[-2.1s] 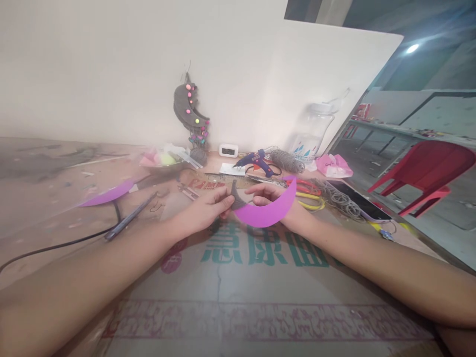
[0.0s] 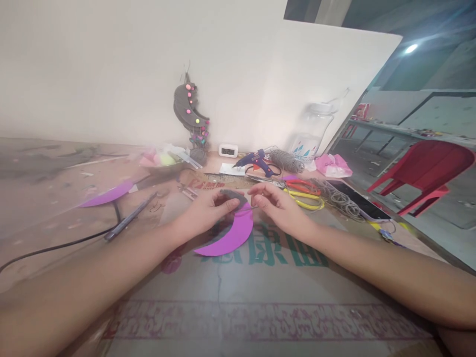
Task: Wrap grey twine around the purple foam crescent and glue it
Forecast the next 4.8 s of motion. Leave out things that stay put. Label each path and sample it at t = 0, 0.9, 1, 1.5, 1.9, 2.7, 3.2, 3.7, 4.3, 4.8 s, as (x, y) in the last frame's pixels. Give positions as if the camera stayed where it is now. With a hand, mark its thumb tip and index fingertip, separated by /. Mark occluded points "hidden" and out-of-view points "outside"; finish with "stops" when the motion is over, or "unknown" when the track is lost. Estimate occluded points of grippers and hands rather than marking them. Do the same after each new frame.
purple foam crescent partly wrapped in grey twine: (240, 230) (251, 225) (251, 221) (244, 201) (253, 205) (257, 211) (256, 212) (257, 213) (253, 223) (249, 226)
dark blue hot glue gun: (254, 160) (254, 160) (254, 160) (254, 160) (254, 160) (254, 160) (254, 160) (272, 143) (290, 192) (283, 203)
left hand: (241, 201)/(243, 204) (235, 197)/(226, 210) (235, 194)/(227, 209) (226, 182)/(220, 196) (234, 184)/(229, 197) (238, 189)/(228, 203) (238, 190)/(230, 203) (237, 190)/(233, 203) (237, 196)/(230, 204) (232, 197)/(232, 203)
right hand: (254, 197)/(248, 196) (250, 197)/(253, 206) (253, 195)/(256, 204) (253, 197)/(251, 202) (275, 178)/(269, 165) (271, 169)/(267, 158) (256, 170)/(258, 166) (266, 153)/(262, 155) (282, 204)/(281, 207) (278, 211)/(279, 213)

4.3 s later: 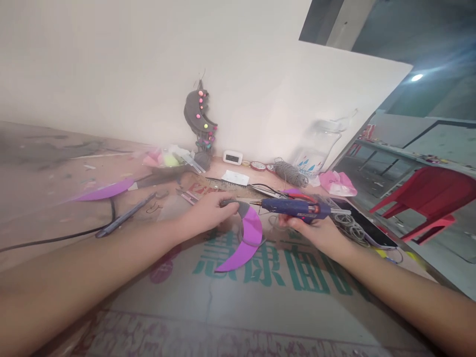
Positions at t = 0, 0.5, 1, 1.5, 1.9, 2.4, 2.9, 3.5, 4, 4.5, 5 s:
dark blue hot glue gun: (293, 207) (285, 218) (284, 220) (283, 222) (282, 221) (282, 222) (282, 222) (281, 222) (283, 221) (284, 220) (285, 216)
right hand: (284, 219)/(282, 221) (280, 226)/(280, 227) (278, 227)/(282, 227) (276, 227)/(285, 230) (276, 227)/(284, 230) (275, 228)/(285, 232) (275, 229)/(284, 231) (275, 228)/(285, 231) (276, 227)/(283, 229) (277, 225)/(283, 226) (277, 222)/(279, 216)

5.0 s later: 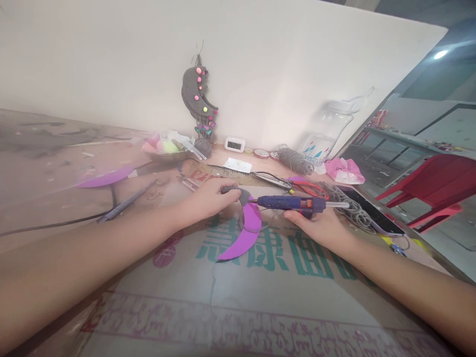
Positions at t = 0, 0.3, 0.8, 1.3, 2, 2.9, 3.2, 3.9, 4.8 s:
dark blue hot glue gun: (290, 203) (290, 202) (291, 200) (292, 197) (298, 195) (297, 196) (294, 197) (302, 177) (255, 153)
right hand: (282, 209)/(284, 203) (282, 208)/(283, 202) (283, 206)/(285, 203) (286, 202)/(286, 199) (289, 202)/(288, 205) (288, 203)/(285, 200) (288, 202)/(285, 202) (299, 185)/(289, 196) (253, 161)/(256, 165)

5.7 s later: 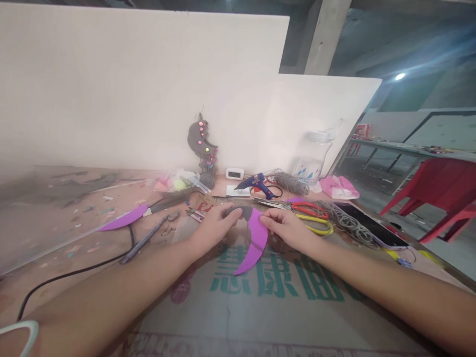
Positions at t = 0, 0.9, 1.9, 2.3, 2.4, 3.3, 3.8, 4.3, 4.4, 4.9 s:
purple foam crescent partly wrapped in grey twine: (258, 236) (250, 221) (255, 238) (255, 239) (255, 239) (258, 251) (259, 253) (261, 260) stops
left hand: (242, 210)/(235, 222) (235, 201)/(235, 212) (242, 213)/(241, 222) (242, 213)/(240, 223) (242, 213)/(240, 223) (248, 220)/(240, 231) (250, 223)/(242, 233) (253, 227)/(244, 238) stops
right hand: (258, 218)/(264, 228) (261, 229)/(256, 218) (264, 211)/(266, 219) (264, 219)/(260, 214) (264, 219)/(261, 218) (263, 217)/(264, 223) stops

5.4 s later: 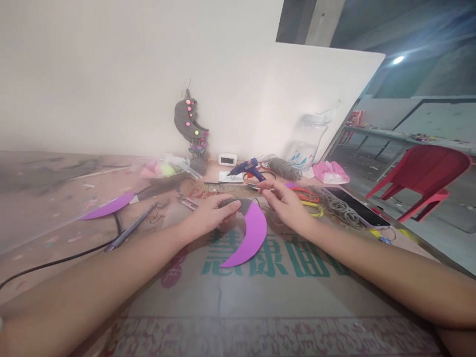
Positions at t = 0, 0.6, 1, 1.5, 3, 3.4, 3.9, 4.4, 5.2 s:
purple foam crescent partly wrapped in grey twine: (255, 230) (252, 216) (255, 198) (254, 192) (258, 203) (258, 202) (251, 196) (250, 193) (249, 193)
dark blue hot glue gun: (248, 168) (248, 168) (248, 168) (248, 168) (247, 167) (256, 158) (294, 178) (276, 207) (273, 209)
left hand: (241, 203)/(232, 216) (237, 193)/(232, 198) (238, 196)/(234, 211) (233, 192)/(227, 206) (238, 198)/(228, 211) (237, 198)/(227, 211) (233, 192)/(223, 208) stops
right hand: (264, 191)/(259, 189) (252, 206)/(261, 216) (263, 194)/(258, 196) (261, 211)/(257, 207) (248, 179)/(252, 174) (254, 170)/(259, 170) (280, 189)/(281, 193) (267, 216)/(275, 216) (266, 218)/(275, 217)

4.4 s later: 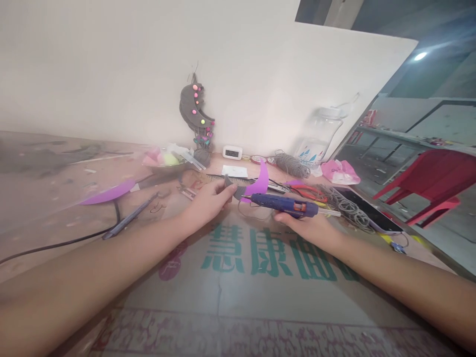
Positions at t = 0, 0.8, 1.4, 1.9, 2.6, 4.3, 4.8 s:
right hand: (273, 213)/(281, 214) (271, 215)/(280, 215) (270, 217)/(277, 215) (270, 217)/(279, 216) (270, 216)/(280, 214) (270, 217)/(275, 213) (272, 215)/(276, 204)

